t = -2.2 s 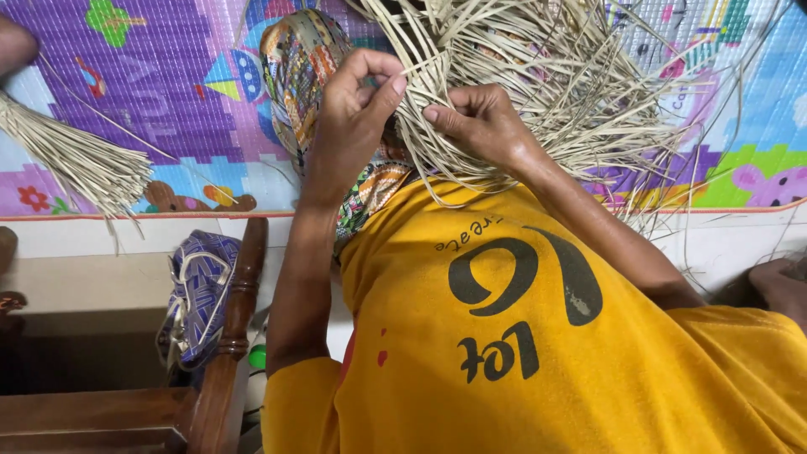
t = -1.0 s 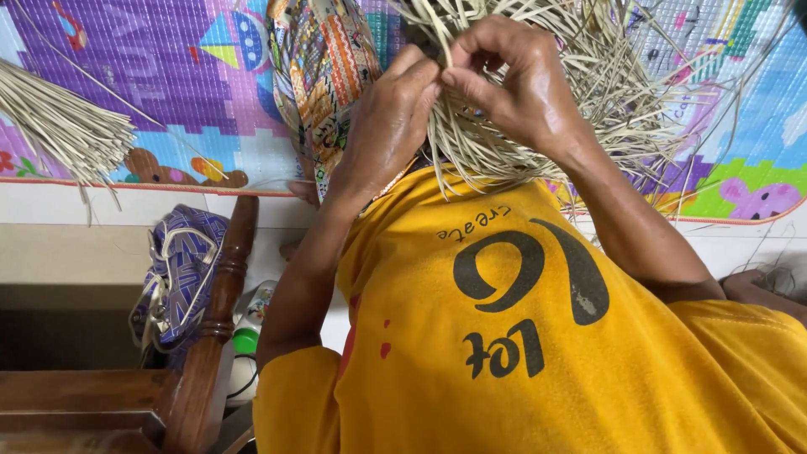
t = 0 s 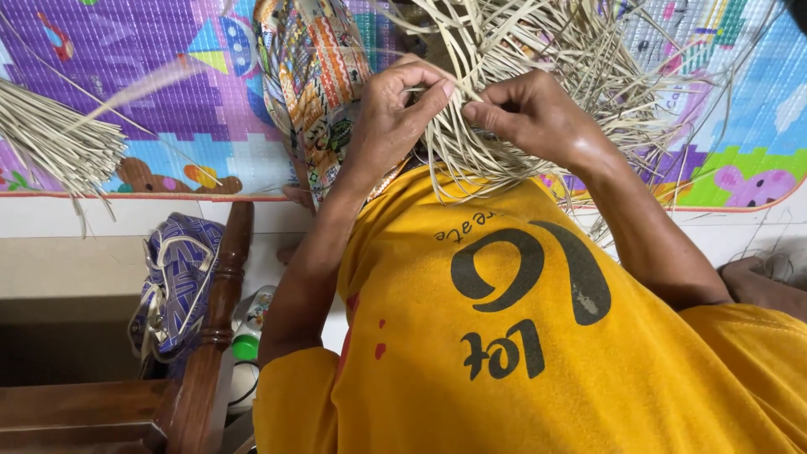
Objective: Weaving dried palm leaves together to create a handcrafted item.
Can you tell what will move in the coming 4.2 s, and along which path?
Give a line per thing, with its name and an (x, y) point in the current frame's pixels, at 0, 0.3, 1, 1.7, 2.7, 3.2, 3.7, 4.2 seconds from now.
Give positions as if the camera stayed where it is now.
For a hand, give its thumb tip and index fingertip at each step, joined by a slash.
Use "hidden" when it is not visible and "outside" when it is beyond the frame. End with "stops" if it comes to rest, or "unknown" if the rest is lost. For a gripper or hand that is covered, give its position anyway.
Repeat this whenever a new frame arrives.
partly woven palm leaf piece with loose strands: (520, 78) (527, 81) (536, 87) (513, 87) (516, 88) stops
left hand: (454, 93)/(453, 95) (465, 92)/(463, 99) (437, 61)/(434, 73) (435, 83)/(437, 91) (439, 89)/(443, 89) (449, 86)/(449, 86) (457, 87)/(458, 92) (459, 81)/(456, 83)
right hand: (469, 114)/(492, 138) (475, 103)/(481, 103) (538, 173)/(531, 171) (527, 129)/(545, 82) (458, 72)/(459, 69) (455, 98)/(459, 102) (489, 81)/(490, 82) (474, 97)/(480, 103)

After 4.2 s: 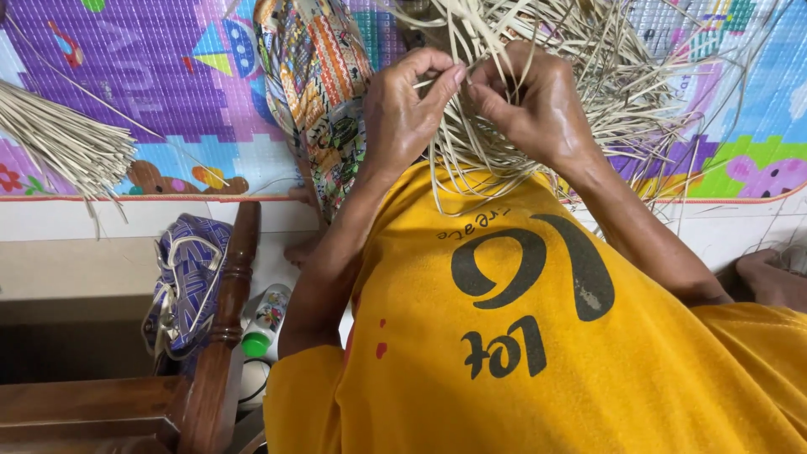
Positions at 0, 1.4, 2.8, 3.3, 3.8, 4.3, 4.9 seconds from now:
partly woven palm leaf piece with loose strands: (523, 78) (524, 83) (515, 71) (511, 67) (513, 72) (506, 70) (512, 72)
left hand: (460, 73)/(457, 75) (449, 65)/(448, 62) (434, 63)/(436, 50) (436, 65)/(434, 72) (444, 62)/(438, 64) (433, 53)/(437, 56) (432, 54)/(432, 48)
right hand: (475, 89)/(481, 95) (461, 94)/(463, 98) (439, 62)/(443, 45) (448, 83)/(457, 76) (458, 88)/(465, 96) (465, 20)/outside (452, 58)/(445, 57)

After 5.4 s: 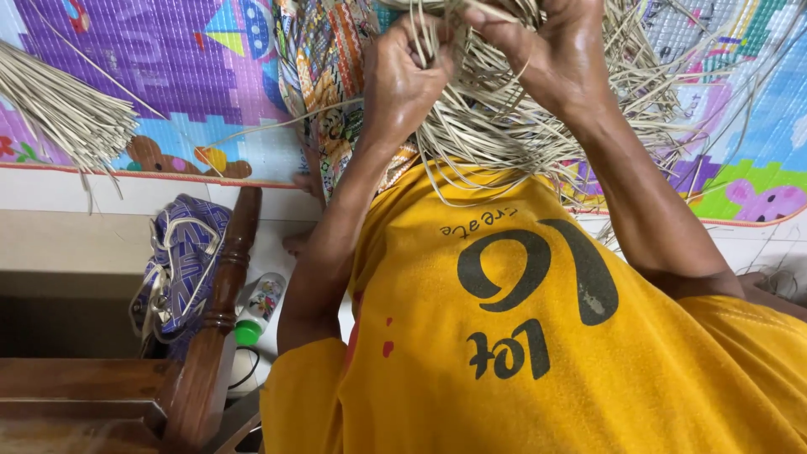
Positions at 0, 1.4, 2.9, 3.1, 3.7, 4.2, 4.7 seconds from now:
partly woven palm leaf piece with loose strands: (520, 76) (522, 79) (527, 64) (528, 63) (536, 67) (534, 68) (528, 76)
left hand: (445, 53)/(441, 38) (448, 60)/(449, 53) outside outside (394, 126)/(393, 50) (440, 53)/(445, 52) (421, 74)/(427, 78)
right hand: (468, 16)/(474, 5) (473, 70)/(479, 44) (451, 123)/(475, 80) (453, 118)/(484, 83) (447, 122)/(484, 49) (443, 129)/(470, 65) (491, 90)/(472, 93)

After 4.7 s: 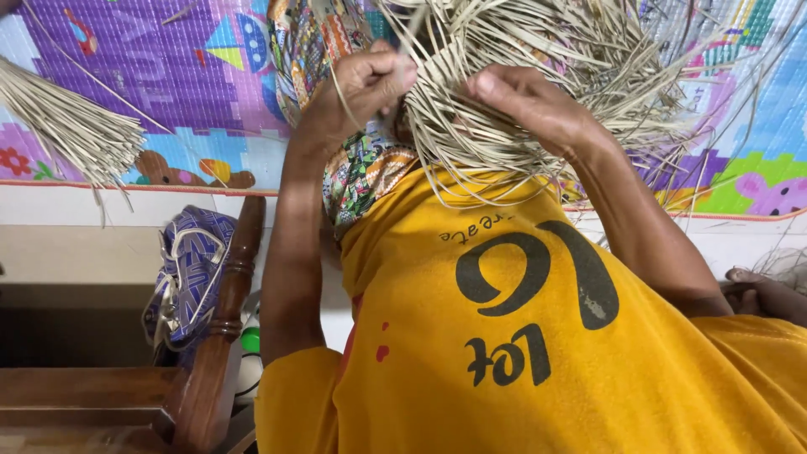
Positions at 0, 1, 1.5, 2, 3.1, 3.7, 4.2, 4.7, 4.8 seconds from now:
partly woven palm leaf piece with loose strands: (517, 78) (533, 78) (534, 78) (518, 78) (495, 70) (492, 52) (499, 48) (504, 57) (505, 56)
left hand: (411, 80)/(418, 83) (446, 99)/(468, 68) (445, 101)/(476, 59) (414, 74)/(416, 64) (409, 62)/(404, 49) (422, 87)/(434, 57) (395, 83)/(404, 47) (395, 66)/(401, 38) (394, 72)/(402, 47)
right hand: (479, 93)/(464, 97) (471, 75)/(485, 90) (482, 72)/(492, 87) (455, 93)/(461, 84) (433, 83)/(442, 74) (432, 106)/(466, 85) (592, 152)/(603, 104) (550, 121)/(556, 140) (608, 105)/(619, 125)

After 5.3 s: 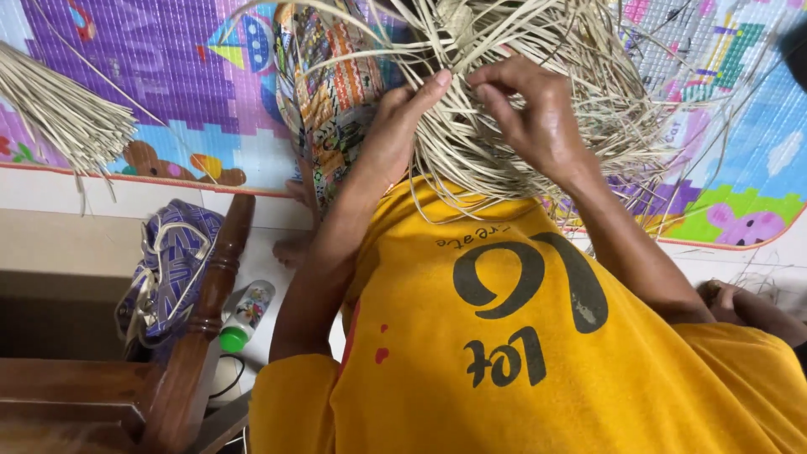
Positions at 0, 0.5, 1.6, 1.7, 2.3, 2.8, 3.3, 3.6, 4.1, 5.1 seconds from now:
partly woven palm leaf piece with loose strands: (520, 91) (516, 92) (536, 82) (533, 81) (533, 84) (541, 92) (524, 94) (524, 93) (524, 97) (516, 96)
left hand: (438, 86)/(449, 94) (451, 78)/(444, 63) (462, 68)/(457, 47) (457, 56)/(451, 46) (468, 57)/(467, 46) (458, 61)/(458, 41) (465, 115)/(455, 108) (441, 86)/(435, 77) (441, 80)/(448, 81) (451, 100)/(449, 101)
right hand: (485, 87)/(476, 82) (465, 73)/(462, 55) (365, 176)/(368, 176) (371, 157)/(378, 145) (450, 94)/(461, 73) (313, 206)/(366, 143) (483, 94)/(497, 111) (512, 118)/(522, 124) (500, 124)/(504, 119) (485, 94)/(489, 98)

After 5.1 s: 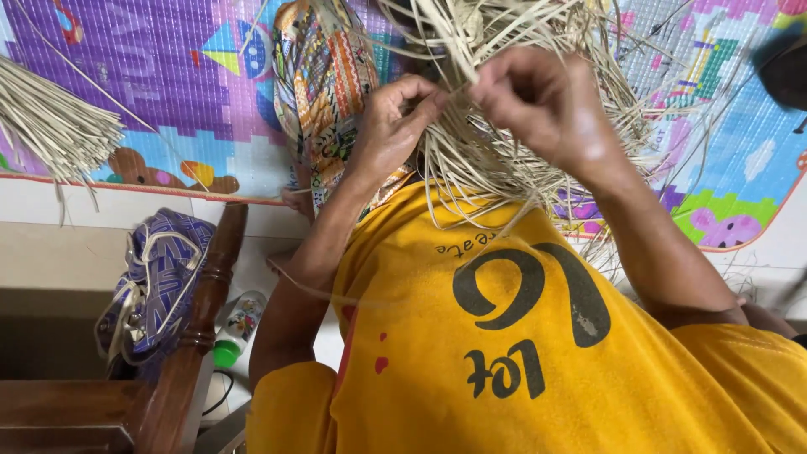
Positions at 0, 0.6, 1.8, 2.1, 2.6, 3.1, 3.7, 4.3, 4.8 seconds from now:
left hand: (445, 104)/(443, 106) (456, 95)/(451, 105) (454, 79)/(445, 95) (461, 81)/(455, 88) (473, 78)/(460, 81) (453, 79)/(452, 76) (451, 83)/(439, 101) (462, 80)/(451, 80) (452, 80)/(445, 85)
right hand: (480, 99)/(485, 103) (464, 107)/(476, 120) (481, 86)/(484, 84) (470, 110)/(480, 116) (485, 79)/(491, 94) (466, 78)/(470, 55) (498, 69)/(498, 76) (475, 60)/(479, 70) (458, 80)/(471, 68)

